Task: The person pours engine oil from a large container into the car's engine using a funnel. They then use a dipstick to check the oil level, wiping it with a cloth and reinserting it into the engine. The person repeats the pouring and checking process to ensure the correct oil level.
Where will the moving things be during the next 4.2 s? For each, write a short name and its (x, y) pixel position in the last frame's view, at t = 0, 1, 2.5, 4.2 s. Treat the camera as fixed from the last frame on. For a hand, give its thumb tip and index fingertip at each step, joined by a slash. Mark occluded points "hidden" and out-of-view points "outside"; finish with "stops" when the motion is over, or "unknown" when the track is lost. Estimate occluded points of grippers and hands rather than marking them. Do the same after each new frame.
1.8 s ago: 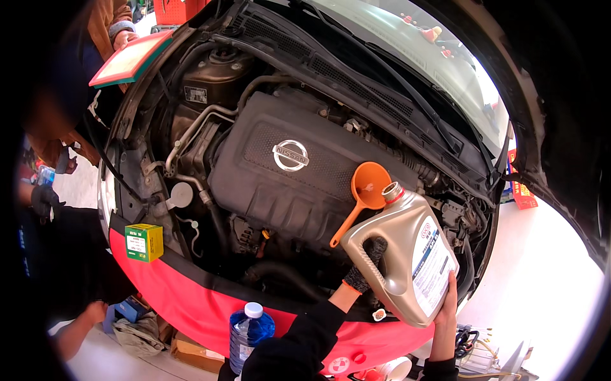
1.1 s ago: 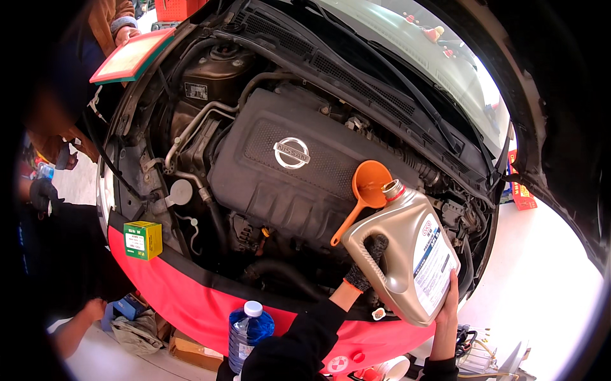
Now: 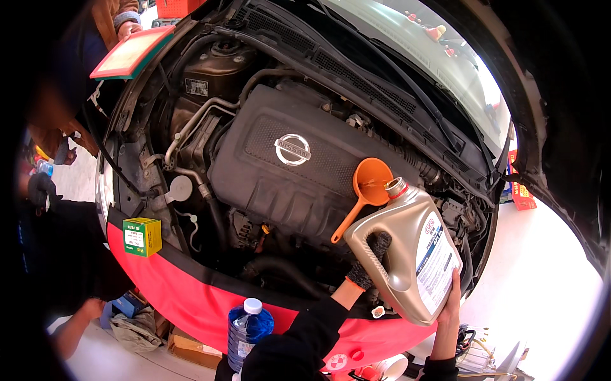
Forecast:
right hand: (457, 270)/(441, 263) (457, 269)/(441, 263) (458, 270)/(442, 263) (432, 271)/(416, 256)

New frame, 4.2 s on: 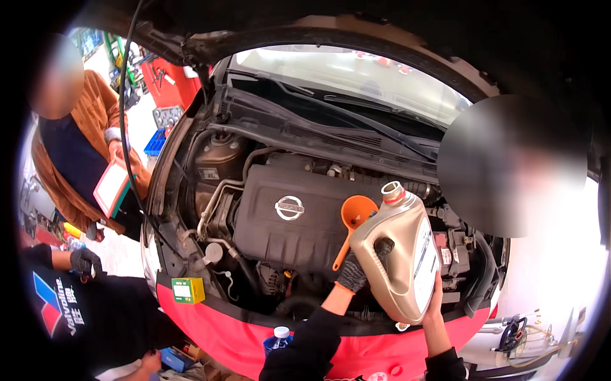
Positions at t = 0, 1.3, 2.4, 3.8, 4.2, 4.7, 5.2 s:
gold engine oil jug: (399, 255) outside outside outside outside outside (221, 365)
red oil jug cap: (396, 371) (451, 373) outside outside outside (225, 370) (222, 356)
left hand: (382, 241)/(380, 221) outside outside outside outside outside/(227, 380) (225, 375)/(221, 374)
right hand: (439, 272)/(421, 264) (438, 373)/(444, 361) outside outside outside outside outside

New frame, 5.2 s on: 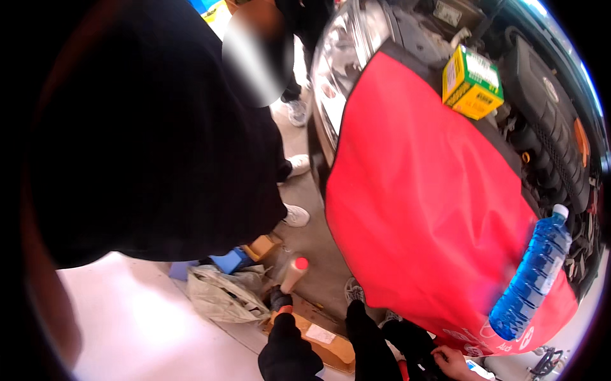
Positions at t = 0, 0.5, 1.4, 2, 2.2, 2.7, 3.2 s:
gold engine oil jug: (292, 276) (279, 286) stops
red oil jug cap: (302, 264) (283, 276) stops
left hand: (285, 292)/(279, 289) (295, 302)/(289, 299) (338, 346)/(331, 340) (342, 344)/(337, 337) (342, 344)/(334, 332) (336, 333)/(339, 325) unknown
right hand: (437, 355)/(434, 351) (438, 362)/(437, 357) (450, 358)/(448, 358) (482, 346)/(479, 349) (496, 347)/(491, 352) (532, 185)/(530, 182) (509, 170)/(512, 167)

